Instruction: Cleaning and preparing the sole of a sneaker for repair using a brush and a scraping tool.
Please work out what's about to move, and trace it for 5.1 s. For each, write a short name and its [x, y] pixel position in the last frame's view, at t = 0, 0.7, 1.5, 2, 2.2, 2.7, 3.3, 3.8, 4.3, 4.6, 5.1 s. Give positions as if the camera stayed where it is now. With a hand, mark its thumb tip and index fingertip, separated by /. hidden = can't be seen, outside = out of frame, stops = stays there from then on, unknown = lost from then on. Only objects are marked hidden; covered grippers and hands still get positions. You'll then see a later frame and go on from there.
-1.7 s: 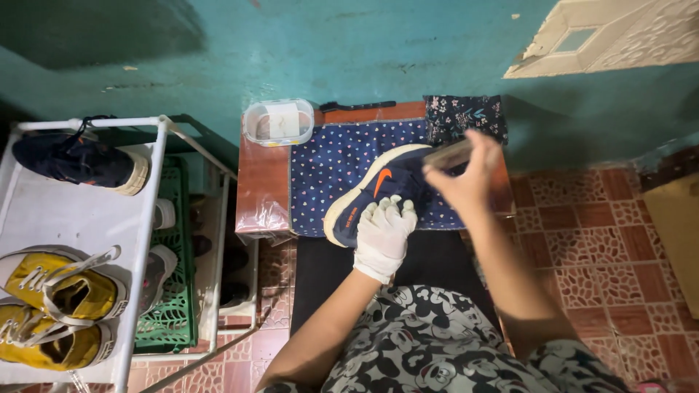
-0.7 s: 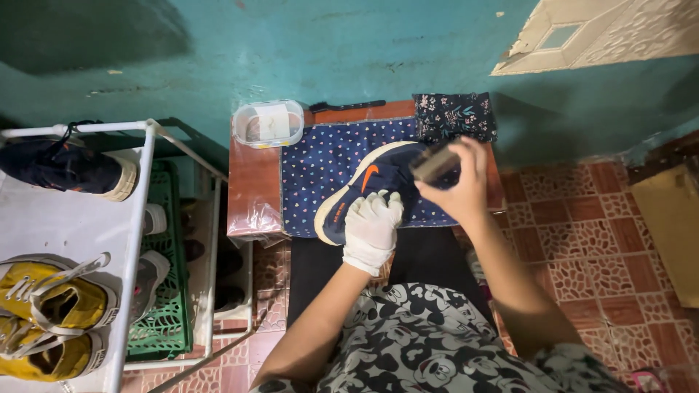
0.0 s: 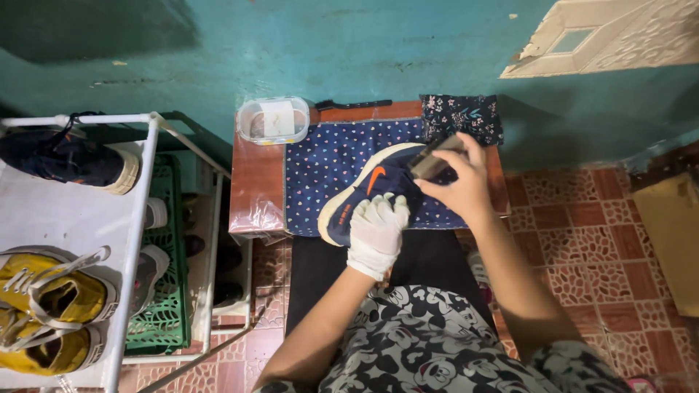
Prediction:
wooden shoe brush: [436, 156] [428, 152] [414, 164] [411, 168] [420, 162] [442, 157] [432, 168] [425, 163] [442, 154] [437, 151] [468, 152]
left hand: [400, 192]/[399, 193] [399, 193]/[394, 195] [398, 198]/[390, 188] [405, 204]/[395, 189] [403, 199]/[397, 194] [402, 197]/[395, 193] [408, 204]/[399, 193] [405, 201]/[400, 199] [403, 203]/[397, 197] [402, 198]/[394, 195] [404, 204]/[396, 201]
right hand: [418, 181]/[434, 154] [427, 169]/[440, 145] [424, 186]/[417, 160] [418, 189]/[413, 166] [430, 180]/[429, 157] [442, 177]/[444, 155] [435, 189]/[436, 166] [427, 187]/[428, 165] [439, 175]/[445, 151] [436, 172]/[440, 146] [483, 154]/[483, 139]

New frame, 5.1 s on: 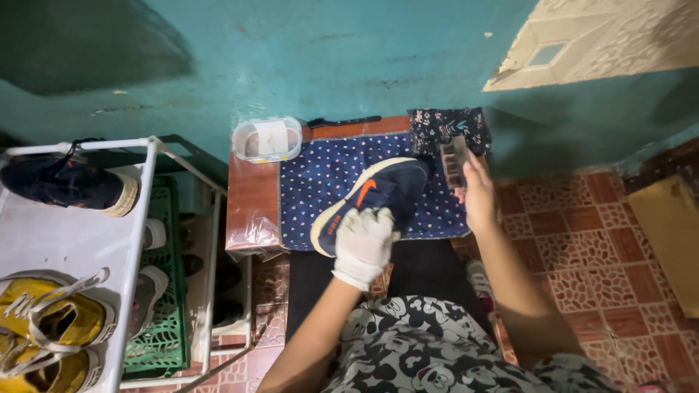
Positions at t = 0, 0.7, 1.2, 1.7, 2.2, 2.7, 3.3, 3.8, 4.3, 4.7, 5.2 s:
wooden shoe brush: [453, 163] [438, 158] [436, 166] [432, 164] [423, 178] [397, 190] [394, 190] [408, 179] [399, 194] [410, 182] [402, 194]
left hand: [392, 215]/[384, 213] [388, 216]/[373, 196] [384, 215]/[370, 196] [386, 214]/[372, 197] [383, 215]/[372, 198] [382, 215]/[373, 201] [383, 214]/[373, 212] [382, 214]/[372, 209] stops
right hand: [468, 164]/[467, 150] [445, 163]/[447, 148] [439, 175]/[440, 160] [433, 182]/[440, 161] [421, 193]/[427, 169] [404, 208]/[401, 185] [404, 208]/[400, 186] [412, 197]/[412, 174] [409, 212]/[405, 192] [415, 202]/[415, 181] [407, 213]/[406, 191]

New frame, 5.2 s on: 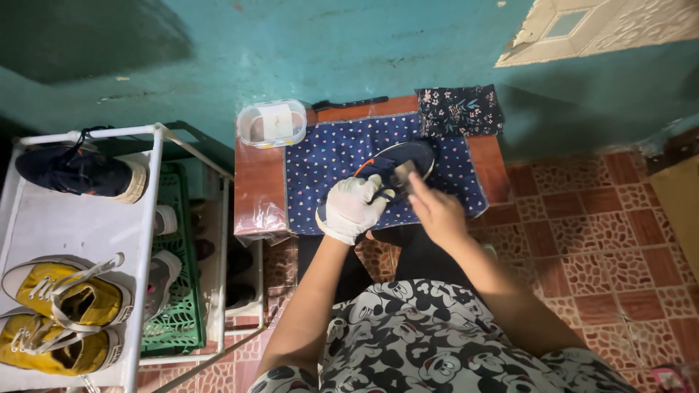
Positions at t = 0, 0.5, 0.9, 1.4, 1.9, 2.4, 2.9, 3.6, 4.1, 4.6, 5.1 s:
navy sneaker with orange swoosh: [379, 177] [375, 181] [371, 182] [376, 177] [368, 180] [361, 169] [366, 165] [372, 172] [382, 179] [376, 175] [382, 178]
wooden shoe brush: [406, 177] [408, 196] [412, 179] [411, 177] [400, 189] [372, 191] [367, 211] [405, 186] [403, 167] [402, 177] [408, 176]
left hand: [385, 196]/[376, 188] [395, 212]/[385, 186] [385, 196]/[382, 194] [380, 208]/[375, 179] [360, 214]/[343, 202] [339, 189]/[328, 193] [344, 196]/[336, 187] [366, 190]/[347, 208] [371, 202]/[360, 210] [367, 195]/[352, 209] [378, 200]/[363, 212]
right hand: [411, 196]/[410, 173] [412, 210]/[416, 183] [413, 199]/[418, 172] [416, 201]/[417, 172] [394, 208]/[404, 174] [381, 209]/[378, 182] [374, 230]/[364, 202] [414, 198]/[411, 169] [408, 186]/[406, 166] [407, 197]/[406, 175] [409, 198]/[408, 177]

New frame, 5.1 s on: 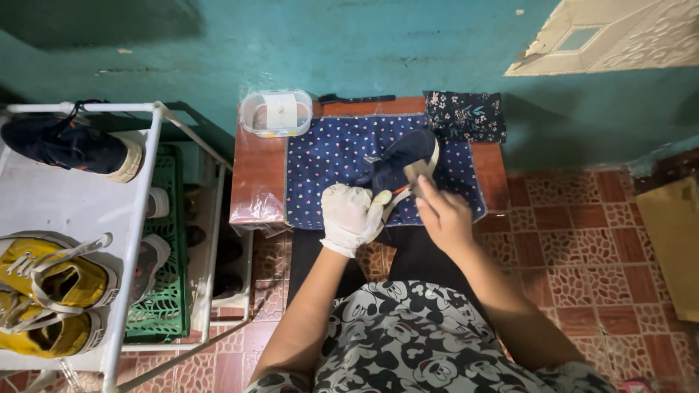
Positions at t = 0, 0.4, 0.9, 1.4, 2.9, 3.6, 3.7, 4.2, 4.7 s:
navy sneaker with orange swoosh: [394, 178] [393, 178] [388, 176] [392, 174] [387, 171] [393, 171] [392, 169] [390, 164] [384, 162]
wooden shoe brush: [418, 178] [429, 169] [405, 177] [394, 182] [410, 172] [440, 131] [438, 125] [424, 105] [418, 163]
left hand: [390, 199]/[372, 211] [391, 196]/[370, 210] [383, 194]/[364, 208] [379, 197]/[364, 207] [371, 184]/[351, 150] [373, 186]/[362, 151] [375, 189]/[365, 158] [374, 189]/[368, 162] [363, 179]/[344, 145]
right hand: [418, 200]/[418, 179] [431, 189]/[430, 169] [409, 201]/[406, 178] [398, 208]/[391, 185] [408, 193]/[408, 171] [438, 155]/[443, 126] [434, 148]/[439, 119] [425, 115]/[424, 98] [410, 188]/[416, 155]

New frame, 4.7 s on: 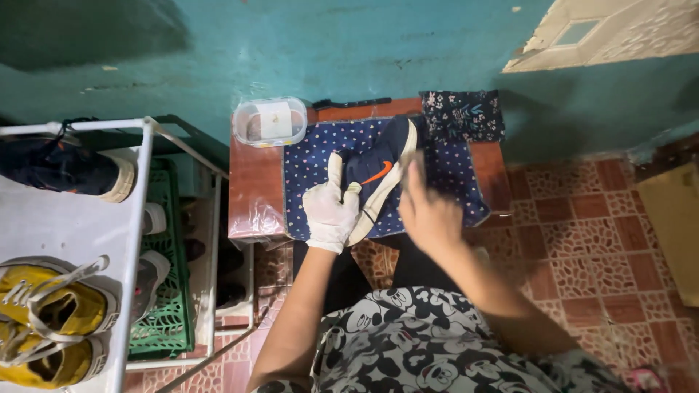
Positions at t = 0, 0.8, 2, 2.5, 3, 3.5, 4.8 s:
wooden shoe brush: [412, 169] [422, 157] [412, 168] [373, 214] [404, 180] [398, 196] [419, 172]
left hand: [356, 189]/[334, 156] [365, 193]/[350, 168] [355, 192]/[333, 154] [355, 192]/[333, 155] [355, 192]/[335, 156] stops
right hand: [404, 195]/[409, 162] [415, 182]/[422, 151] [411, 193]/[411, 168] [382, 236]/[371, 219] [408, 205]/[406, 180] [401, 218]/[402, 192] [424, 193]/[419, 169]

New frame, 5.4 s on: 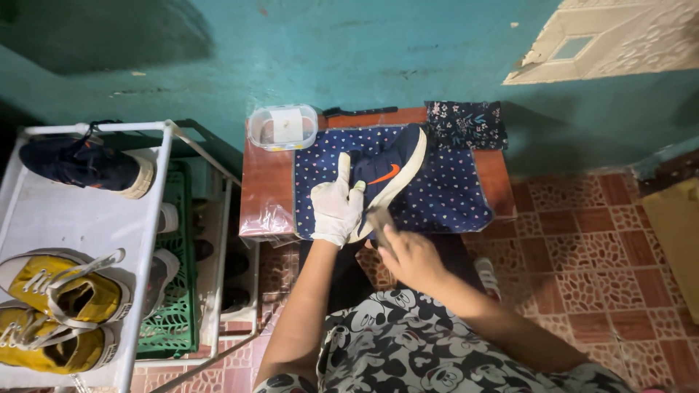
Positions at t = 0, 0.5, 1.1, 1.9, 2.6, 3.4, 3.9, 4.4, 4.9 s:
navy sneaker with orange swoosh: [384, 176] [378, 175] [358, 172] [389, 171] [392, 169] [403, 173] [408, 174] [410, 176] [421, 179]
wooden shoe brush: [380, 225] [371, 233] [406, 234] [407, 191] [391, 210] [426, 192] [411, 209] [451, 173] [462, 128]
left hand: [361, 189]/[343, 153] [355, 186]/[339, 154] [338, 209]/[332, 160] [392, 237]/[349, 170] [390, 231]/[357, 173] [391, 236]/[367, 177] [393, 236]/[373, 176] [395, 239]/[378, 178] [403, 220]/[392, 185]
right hand: [380, 250]/[381, 227] [378, 258]/[376, 235] [411, 250]/[407, 228] [413, 213]/[412, 188] [407, 229]/[396, 205] [426, 213]/[430, 186] [420, 233]/[419, 209] [446, 193]/[460, 165] [461, 147]/[473, 123]

